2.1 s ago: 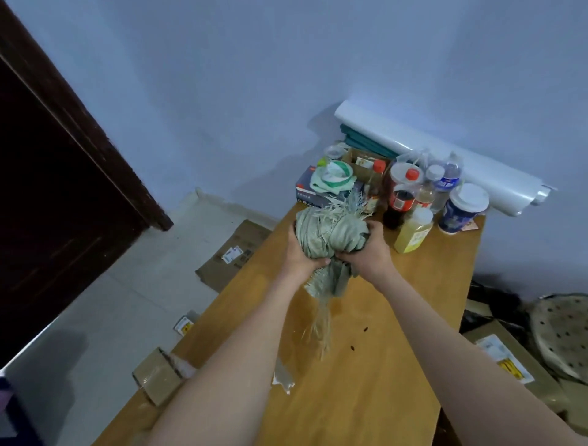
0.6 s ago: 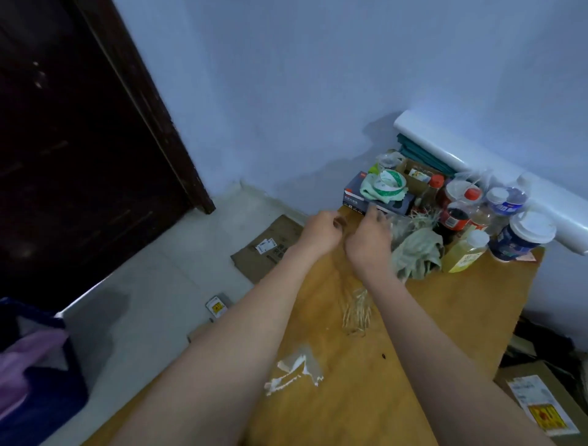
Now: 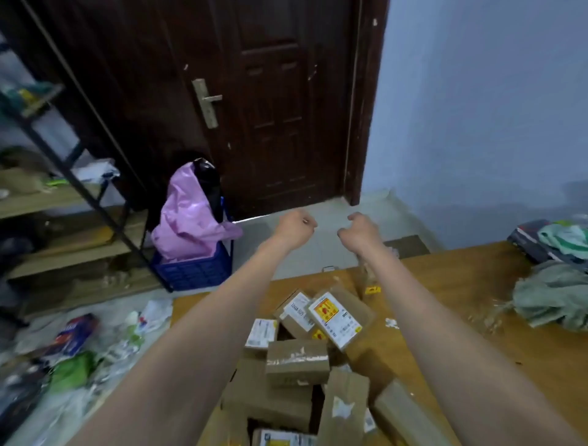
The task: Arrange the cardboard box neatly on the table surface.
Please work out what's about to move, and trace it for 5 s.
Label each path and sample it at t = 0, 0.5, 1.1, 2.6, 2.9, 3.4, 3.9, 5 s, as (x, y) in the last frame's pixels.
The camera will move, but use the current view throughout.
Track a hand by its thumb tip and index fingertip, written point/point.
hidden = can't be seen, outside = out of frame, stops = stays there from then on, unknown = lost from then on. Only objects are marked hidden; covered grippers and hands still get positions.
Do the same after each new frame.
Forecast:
small cardboard box with white label: (262, 335) (262, 335) (262, 335) (209, 321) (199, 319) (187, 315) (186, 315) (179, 312)
left hand: (304, 227)/(315, 229) (196, 309)/(209, 308) (204, 315)/(211, 316) (184, 320)/(185, 323) (175, 314)/(177, 315) (164, 314)/(172, 313) (164, 315)/(172, 314) (260, 272)/(266, 271)
right hand: (341, 230)/(351, 217) (255, 316)/(258, 302) (243, 345)/(254, 315) (189, 322)/(199, 313) (181, 318)/(193, 311) (171, 314)/(181, 309) (171, 315)/(183, 310) (280, 286)/(302, 269)

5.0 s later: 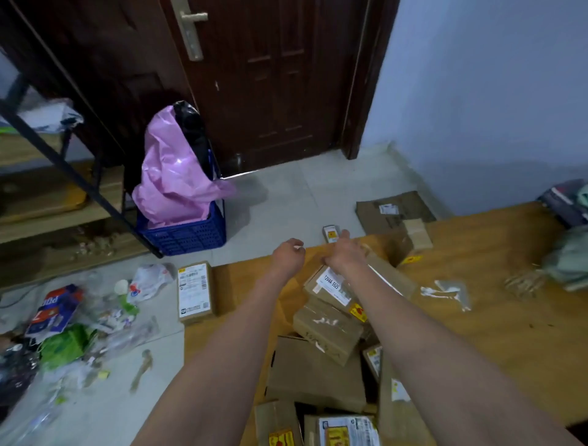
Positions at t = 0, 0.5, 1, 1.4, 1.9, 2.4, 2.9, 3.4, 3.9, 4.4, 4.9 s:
small cardboard box with white label and yellow sticker: (386, 274) (383, 280) (381, 280) (365, 267) (318, 257) (281, 251) (242, 272) (230, 279) (227, 279) stops
left hand: (300, 248)/(303, 245) (353, 270)/(355, 266) (347, 267)/(347, 262) (342, 250)/(335, 251) (305, 261)/(294, 252) (273, 264)/(268, 262) (213, 274)/(208, 267) (208, 289)/(180, 265) stops
right hand: (321, 262)/(340, 241) (348, 299)/(376, 269) (363, 295)/(377, 264) (353, 291)/(348, 246) (332, 265)/(335, 228) (275, 258)/(281, 262) (242, 279)/(251, 275) (229, 286)/(240, 281) (227, 283)/(235, 278) stops

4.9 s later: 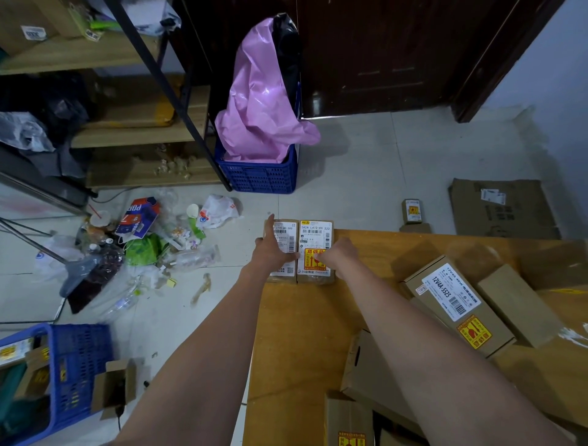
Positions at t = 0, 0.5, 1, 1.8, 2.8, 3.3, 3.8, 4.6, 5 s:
small cardboard box with white label: (559, 267) (559, 267) (559, 267) (559, 267) (557, 221) (435, 237) (401, 227) (384, 219) (363, 245)
left hand: (299, 256)/(269, 215) (301, 241)/(274, 210) (379, 249)/(359, 216) (484, 282)/(471, 251) (501, 256)/(492, 215) (455, 257)/(435, 226) (413, 247)/(393, 228) (372, 240)/(358, 235) (314, 235)/(308, 222)
right hand: (315, 256)/(324, 251) (328, 249)/(345, 247) (402, 252)/(424, 248) (532, 291)/(553, 286) (567, 215)/outside (496, 194)/(482, 210) (428, 256)/(420, 262) (393, 217)/(399, 224) (361, 246)/(369, 244)

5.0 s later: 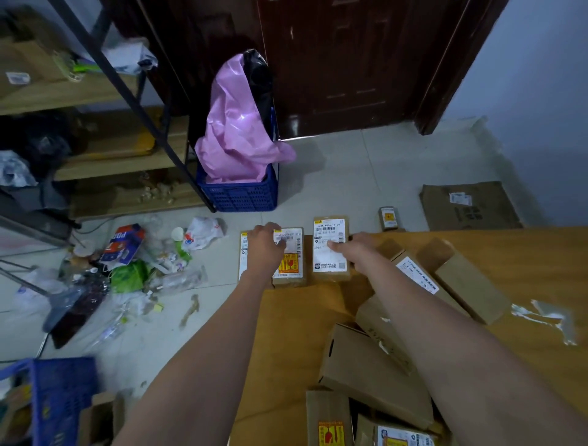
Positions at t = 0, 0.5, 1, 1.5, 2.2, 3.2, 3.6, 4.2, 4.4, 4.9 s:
small cardboard box with white label: (471, 287) (471, 287) (471, 287) (471, 287) (471, 287) (471, 287) (472, 276) (474, 267) (482, 242) (380, 261)
left hand: (283, 240)/(278, 228) (272, 259)/(236, 243) (273, 257)/(243, 243) (274, 257)/(244, 242) (286, 237)/(256, 219) (460, 261)/(439, 242) (461, 262)/(438, 250) (439, 259)/(420, 247) (428, 252)/(411, 240) (350, 232)/(354, 251)
right hand: (326, 246)/(335, 245) (325, 255)/(333, 254) (322, 254)/(330, 252) (326, 253)/(325, 250) (339, 242)/(362, 228) (464, 282)/(488, 256) (455, 296)/(481, 263) (464, 287)/(491, 258) (461, 245)/(497, 236) (398, 243)/(374, 252)

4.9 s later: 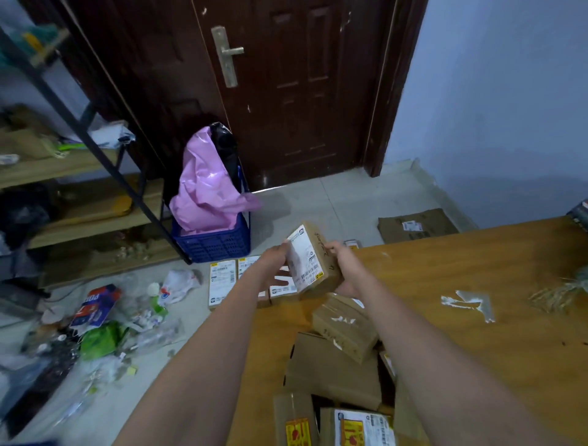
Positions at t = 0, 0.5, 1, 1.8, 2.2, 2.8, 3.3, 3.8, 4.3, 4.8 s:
small cardboard box with white label: (311, 260) (228, 305) (216, 346) (216, 338) stops
left hand: (289, 244)/(295, 260) (221, 290)/(224, 292) (216, 337)/(219, 326) (214, 347)/(211, 346) (212, 346)/(213, 341) (213, 343)/(214, 342) (209, 302)/(198, 305) (256, 289)/(255, 284) (305, 299)/(304, 297) (301, 296)/(302, 287)
right hand: (323, 246)/(308, 256) (235, 314)/(246, 314) (227, 337)/(231, 309) (223, 338)/(233, 333) (222, 334)/(232, 330) (225, 330)/(233, 328) (233, 319)/(245, 316) (295, 306)/(311, 280) (325, 333)/(338, 300) (321, 304)/(331, 298)

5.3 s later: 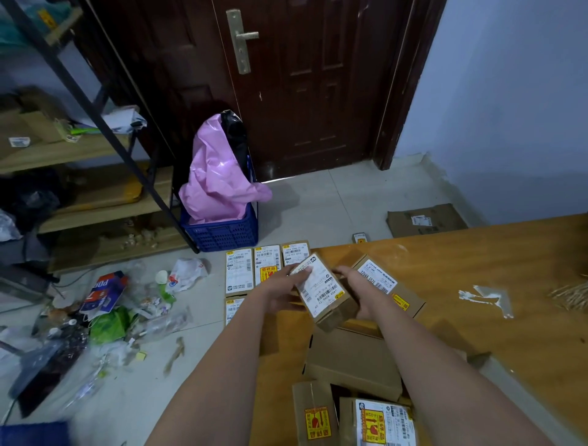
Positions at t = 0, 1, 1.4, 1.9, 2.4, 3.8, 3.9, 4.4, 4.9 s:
small cardboard box with white label: (235, 309) (235, 309) (235, 309) (237, 325) (240, 326) (238, 322) stops
small cardboard box with white label: (322, 291) (287, 300) (280, 303) (273, 322) stops
flat cardboard box with barcode label and yellow sticker: (388, 286) (388, 286) (388, 286) (388, 286) (388, 286) (388, 286) (388, 286) (376, 290) (384, 285)
large flat plain cardboard box: (354, 361) (354, 361) (354, 361) (354, 361) (354, 361) (354, 361) (354, 361) (353, 359) (358, 317)
left hand: (314, 273)/(309, 271) (285, 287)/(280, 284) (277, 296)/(275, 295) (238, 309)/(229, 297) (240, 313)/(229, 312) (306, 314)/(309, 321) (319, 318)/(322, 320) (340, 329)/(318, 308) (347, 285)/(331, 277)
right hand: (331, 270)/(321, 288) (297, 282)/(302, 276) (284, 309)/(289, 303) (276, 326)/(284, 323) (276, 326)/(286, 322) (354, 311)/(357, 299) (370, 308)/(374, 299) (377, 313)/(393, 288) (396, 282)/(414, 274)

